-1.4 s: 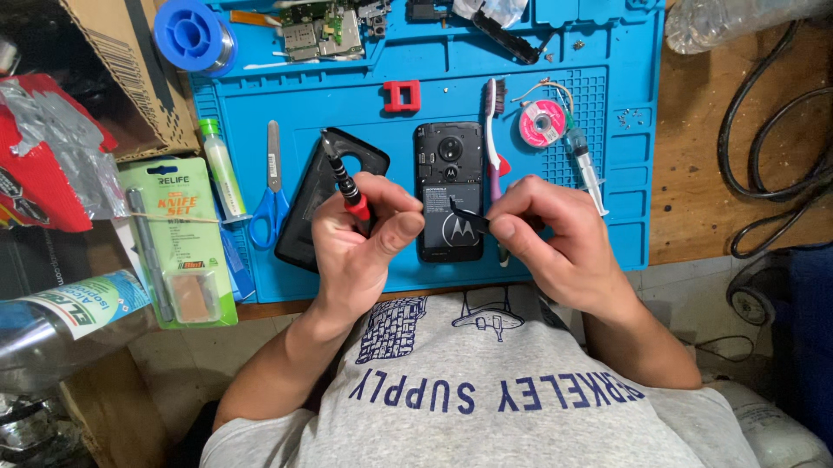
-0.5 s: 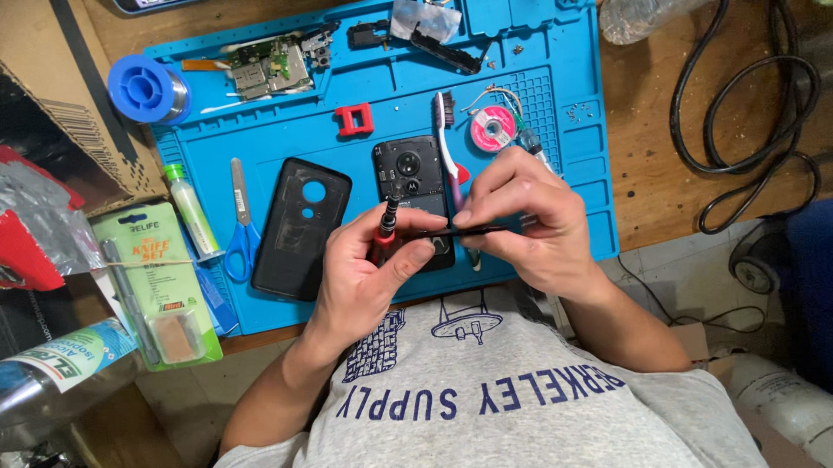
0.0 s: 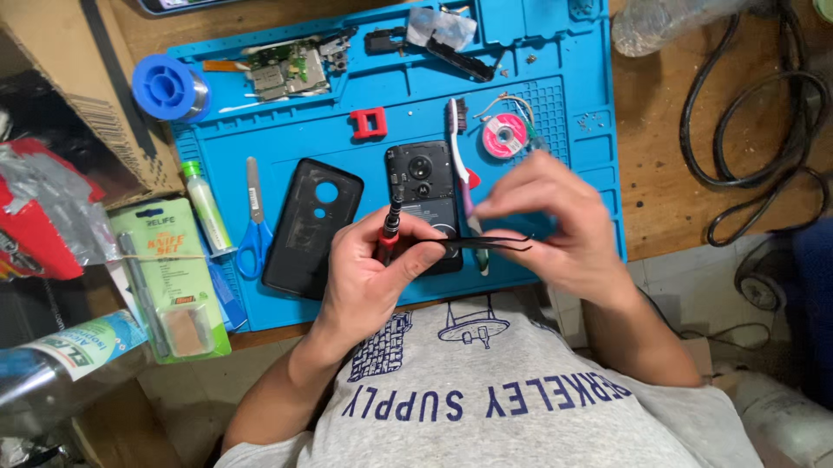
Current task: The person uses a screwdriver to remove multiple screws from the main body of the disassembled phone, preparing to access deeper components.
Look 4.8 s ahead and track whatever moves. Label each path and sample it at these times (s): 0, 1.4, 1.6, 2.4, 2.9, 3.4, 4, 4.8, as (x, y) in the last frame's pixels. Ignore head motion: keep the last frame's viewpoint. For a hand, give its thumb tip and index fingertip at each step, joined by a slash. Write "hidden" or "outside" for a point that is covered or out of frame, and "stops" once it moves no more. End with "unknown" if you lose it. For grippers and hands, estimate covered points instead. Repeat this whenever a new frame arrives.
red and black precision screwdriver: (392, 226) (375, 212) (373, 210) (366, 207) (366, 207) (366, 209) (369, 214) (371, 217)
black curved tweezers: (471, 243) (447, 220) (443, 220) (443, 218) (442, 218) (444, 219) (452, 222) (455, 224)
syringe with green needle: (538, 143) (623, 204) (610, 218) (603, 218) (606, 218) (602, 219) (605, 212) (601, 209)
left hand: (445, 250)/(438, 239) (417, 236)/(412, 237) (414, 233)/(410, 237) (414, 230)/(408, 235) (416, 230)/(408, 233) (418, 230)/(409, 232) (424, 235)/(413, 233) (426, 237)/(415, 234)
right hand: (477, 241)/(480, 215) (634, 227)/(663, 207) (626, 240)/(658, 219) (613, 236)/(647, 219) (614, 235)/(651, 220) (608, 234)/(644, 219) (614, 226)/(639, 209) (616, 219)/(634, 202)

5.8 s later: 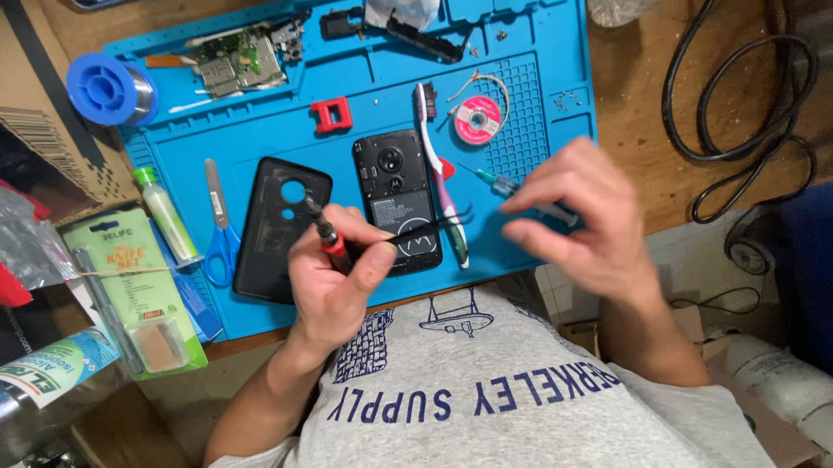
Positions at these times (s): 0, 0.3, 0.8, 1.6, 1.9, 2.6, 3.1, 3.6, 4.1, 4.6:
red and black precision screwdriver: (329, 239) (332, 247) (352, 255) (272, 271) (257, 277) (260, 279) (264, 279) (263, 275) (298, 262) (325, 269)
black curved tweezers: (419, 233) (425, 243) (426, 241) (337, 245) (325, 260) (324, 269) (332, 266) (329, 265) (368, 251) (394, 249)
cotton swab: (221, 35) (221, 35) (221, 35) (221, 35) (219, 33) (213, 29) (208, 25) (213, 21) (434, 172) (473, 222)
left hand: (387, 253)/(381, 253) (395, 258)/(392, 251) (404, 270)/(393, 256) (328, 280)/(328, 270) (315, 294)/(316, 278) (313, 298)/(314, 282) (317, 293)/(319, 281) (318, 293)/(319, 282) (350, 279)/(353, 266) (379, 269)/(373, 263)
right hand: (504, 232)/(514, 214) (450, 249)/(450, 228) (456, 231)/(458, 222) (339, 163)/(346, 156) (183, 35)/(214, 46) (209, 23)/(239, 5) (198, 7)/outside (206, 45)/outside (408, 179)/(412, 179) (454, 234)/(464, 225)

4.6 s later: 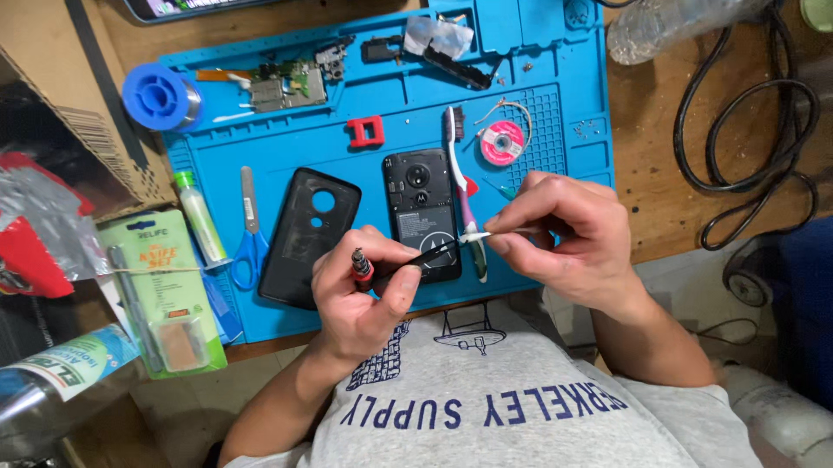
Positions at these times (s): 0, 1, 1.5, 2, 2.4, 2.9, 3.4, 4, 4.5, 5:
red and black precision screwdriver: (363, 270) (363, 269) (359, 266) (358, 266) (357, 268) (356, 261) (358, 260) (351, 253) (375, 261) (372, 261)
cotton swab: (505, 233) (493, 233) (497, 231) (495, 230) (492, 225) (490, 229) (498, 217) (476, 230) (512, 212) (503, 236)
left hand: (414, 273)/(408, 268) (422, 262)/(418, 255) (419, 262)/(418, 254) (421, 260)/(414, 252) (418, 256)/(412, 251) (417, 259)/(411, 253) (418, 259)/(411, 254) (408, 254)/(406, 251) (433, 263)/(428, 255) (434, 264)/(429, 257)
right hand: (489, 242)/(499, 234) (485, 234)/(481, 229) (484, 234)/(491, 224) (491, 231)/(487, 226) (488, 225)/(479, 223) (475, 234)/(476, 225) (492, 219)/(498, 210) (464, 224)/(477, 226) (504, 211)/(508, 204) (502, 239)/(500, 232)

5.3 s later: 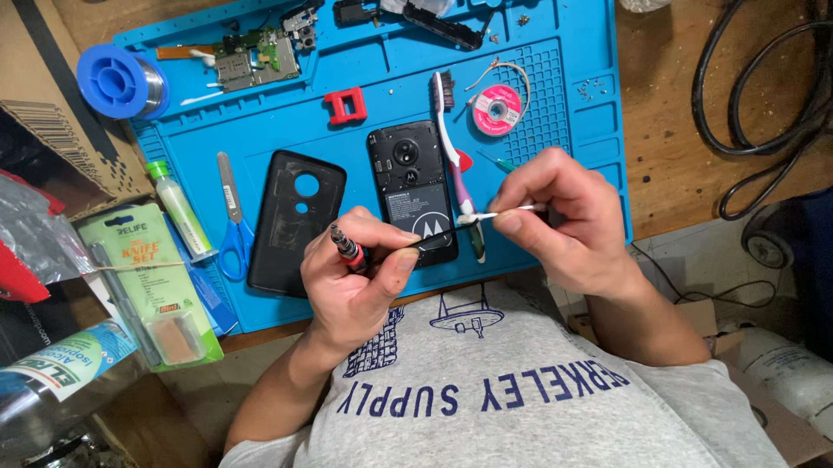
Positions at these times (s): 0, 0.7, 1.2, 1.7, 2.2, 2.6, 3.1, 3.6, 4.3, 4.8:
red and black precision screwdriver: (350, 252) (322, 244) (302, 243) (303, 238) (298, 241) (350, 232) (389, 238) (406, 252) (415, 254) (416, 254)
black curved tweezers: (432, 239) (405, 234) (378, 233) (381, 235) (378, 226) (431, 221) (520, 189) (535, 221) (533, 229) (530, 229)
cotton swab: (502, 212) (455, 153) (374, 121) (238, 70) (214, 57) stops
left hand: (416, 253)/(412, 245) (383, 254)/(384, 240) (361, 261)/(367, 248) (359, 262)/(368, 247) (356, 259)/(366, 244) (407, 252)/(406, 235) (385, 263)/(437, 231) (415, 270)/(437, 246) (422, 270)/(453, 246) (420, 273)/(452, 246)
right hand: (496, 219)/(493, 211) (440, 162)/(464, 173) (349, 133)/(362, 121) (202, 86)/(214, 64) (356, 190)/(340, 182) (422, 246)/(432, 231) (520, 208)/(527, 194) (526, 234)/(526, 216) (524, 242)/(518, 222) (517, 242)/(512, 226)

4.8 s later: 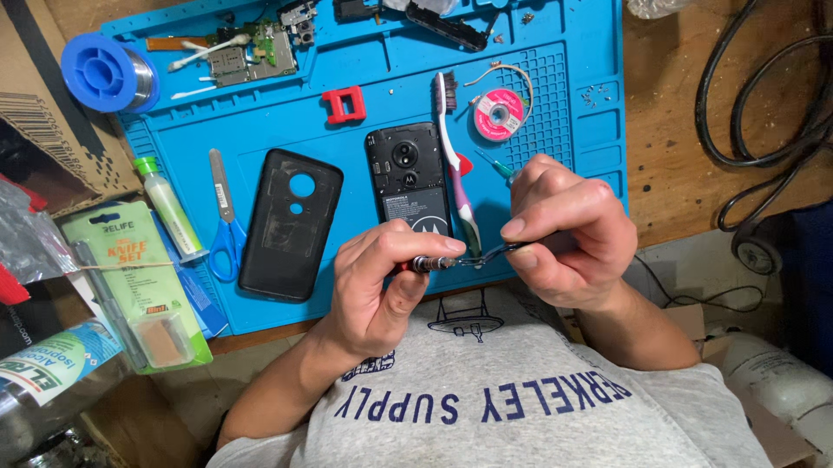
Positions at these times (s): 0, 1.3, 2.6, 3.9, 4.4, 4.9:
red and black precision screwdriver: (415, 264) (423, 259) (415, 277) (413, 290) (409, 292) (416, 291)
black curved tweezers: (534, 242) (545, 240) (467, 127) (338, 92) (334, 94) (375, 87)
left hand: (419, 285)/(453, 256) (419, 286)/(452, 253) (407, 291)/(457, 277) (406, 300)/(442, 288) (401, 305)/(438, 288) (410, 305)/(445, 289)
right hand: (520, 255)/(514, 237) (538, 250)/(542, 223) (441, 134)/(447, 133) (325, 102)/(340, 90) (332, 99)/(347, 93) (376, 93)/(377, 86)

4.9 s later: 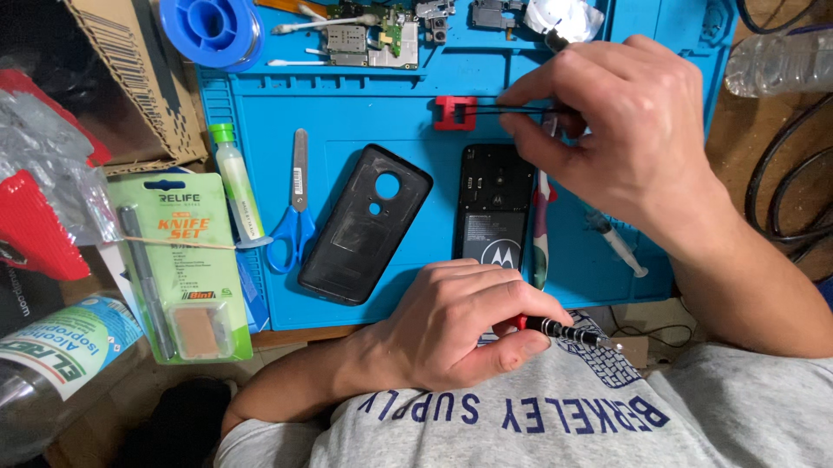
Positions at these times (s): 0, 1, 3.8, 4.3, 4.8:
red and black precision screwdriver: (543, 325) (494, 259) (425, 195) (434, 204) (432, 222)
black curved tweezers: (527, 109) (653, 216) (631, 216) stops
left hand: (549, 342)/(567, 326) (500, 278)/(495, 240) unknown
right hand: (508, 111)/(517, 105) (643, 222)/(658, 216) (396, 243)/(368, 236) (428, 265)/(397, 254) (430, 252)/(431, 259)

